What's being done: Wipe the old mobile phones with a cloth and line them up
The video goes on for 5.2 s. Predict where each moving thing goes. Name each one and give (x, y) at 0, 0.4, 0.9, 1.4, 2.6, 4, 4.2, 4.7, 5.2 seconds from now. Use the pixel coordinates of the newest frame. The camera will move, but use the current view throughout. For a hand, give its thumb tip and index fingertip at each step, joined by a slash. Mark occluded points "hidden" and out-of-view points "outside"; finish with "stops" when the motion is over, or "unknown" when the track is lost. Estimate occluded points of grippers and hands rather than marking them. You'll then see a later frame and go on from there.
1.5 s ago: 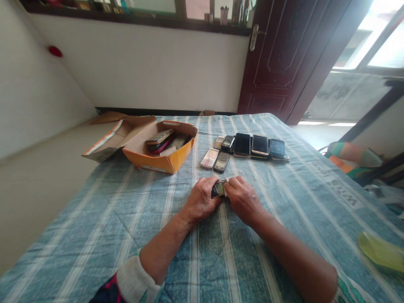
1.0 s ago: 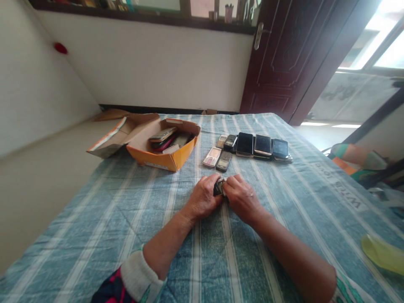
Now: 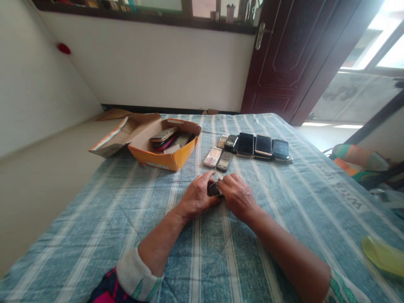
dark keypad phone with silver trim: (216, 188) (220, 187) (220, 186) (222, 184) (221, 182) (216, 178) stops
small white wiping cloth: (220, 178) (225, 177) (225, 182) (225, 186) (219, 191) (208, 202) (220, 203) (240, 190) (237, 189)
left hand: (218, 198)/(217, 174) (216, 196)/(218, 176) (216, 195)/(219, 178) (217, 195)/(219, 182) (214, 190)/(215, 180) (208, 185)/(209, 176) stops
right hand: (222, 187)/(221, 192) (226, 182)/(226, 187) (226, 186)/(226, 191) (224, 191)/(224, 196) (221, 195)/(220, 202) (212, 204)/(210, 218) (223, 200)/(221, 204) (243, 187)/(236, 187) (239, 192)/(232, 189)

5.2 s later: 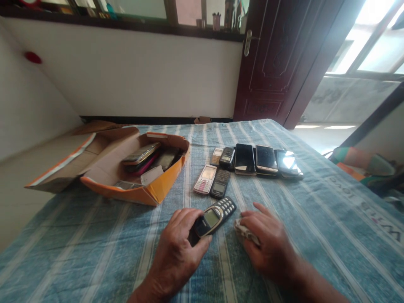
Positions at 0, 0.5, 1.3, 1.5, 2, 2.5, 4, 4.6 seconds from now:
dark keypad phone with silver trim: (213, 218) (214, 217) (212, 217) (211, 217) (210, 216) (211, 215) (212, 216) (223, 222)
small white wiping cloth: (246, 231) (228, 252) (216, 283) (227, 262) (223, 266) (222, 263) (239, 242) (242, 213)
left hand: (204, 231)/(206, 216) (205, 230)/(206, 216) (201, 231)/(204, 218) (200, 231)/(202, 219) (199, 231)/(202, 219) (199, 228)/(201, 217) (203, 230)/(205, 222) (213, 238)/(217, 232)
right hand: (249, 236)/(238, 233) (239, 257)/(228, 261) (227, 279)/(215, 288) (234, 265)/(221, 264) (230, 275)/(221, 268) (231, 267)/(220, 268) (242, 244)/(231, 241) (247, 213)/(242, 217)

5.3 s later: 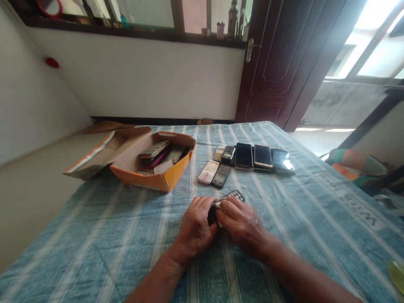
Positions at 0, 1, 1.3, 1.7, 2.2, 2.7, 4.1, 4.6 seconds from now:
small white wiping cloth: (218, 205) (220, 196) (234, 189) (229, 194) (232, 203) (238, 199) (237, 205) (235, 205)
left hand: (217, 216)/(219, 203) (218, 214)/(218, 196) (219, 214)/(219, 199) (218, 214)/(219, 199) (219, 215)/(221, 206) (225, 215)/(224, 201) stops
right hand: (223, 213)/(222, 219) (223, 204)/(223, 207) (237, 195)/(234, 199) (230, 202)/(228, 208) (235, 206)/(233, 213) (244, 203)/(239, 208) (241, 207)/(236, 210) (241, 208)/(235, 212)

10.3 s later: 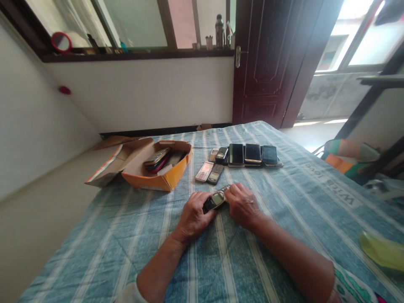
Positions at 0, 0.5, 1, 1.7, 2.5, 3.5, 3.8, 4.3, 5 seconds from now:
dark keypad phone with silver trim: (218, 199) (219, 198) (220, 198) (216, 200) (211, 202) (210, 202) (210, 202) (211, 203) (215, 200)
small white wiping cloth: (225, 193) (226, 191) (232, 187) (223, 193) (214, 196) (216, 198) (214, 199) (214, 199) (218, 194)
right hand: (230, 198)/(228, 201) (229, 198)/(227, 203) (238, 192)/(234, 197) (224, 198)/(224, 202) (214, 203)/(215, 209) (222, 210)/(211, 202) (220, 206)/(212, 203) (217, 203)/(216, 206) (220, 197)/(218, 199)

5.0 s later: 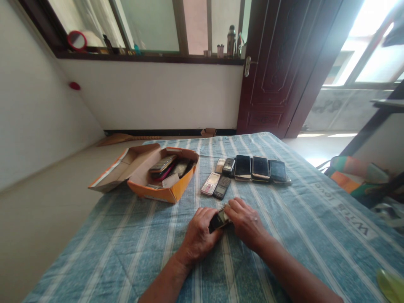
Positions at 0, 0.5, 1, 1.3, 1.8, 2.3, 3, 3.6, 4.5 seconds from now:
small white wiping cloth: (226, 210) (228, 212) (230, 213) (230, 217) (230, 219) (229, 215) (228, 214) (230, 215) (231, 212)
right hand: (228, 213)/(226, 216) (238, 219)/(228, 207) (239, 216)/(229, 214) (240, 216)/(231, 218) (238, 219)/(233, 224) (236, 214)/(232, 221) (235, 215)/(231, 221) (236, 219)/(232, 225) (238, 212)/(234, 217)

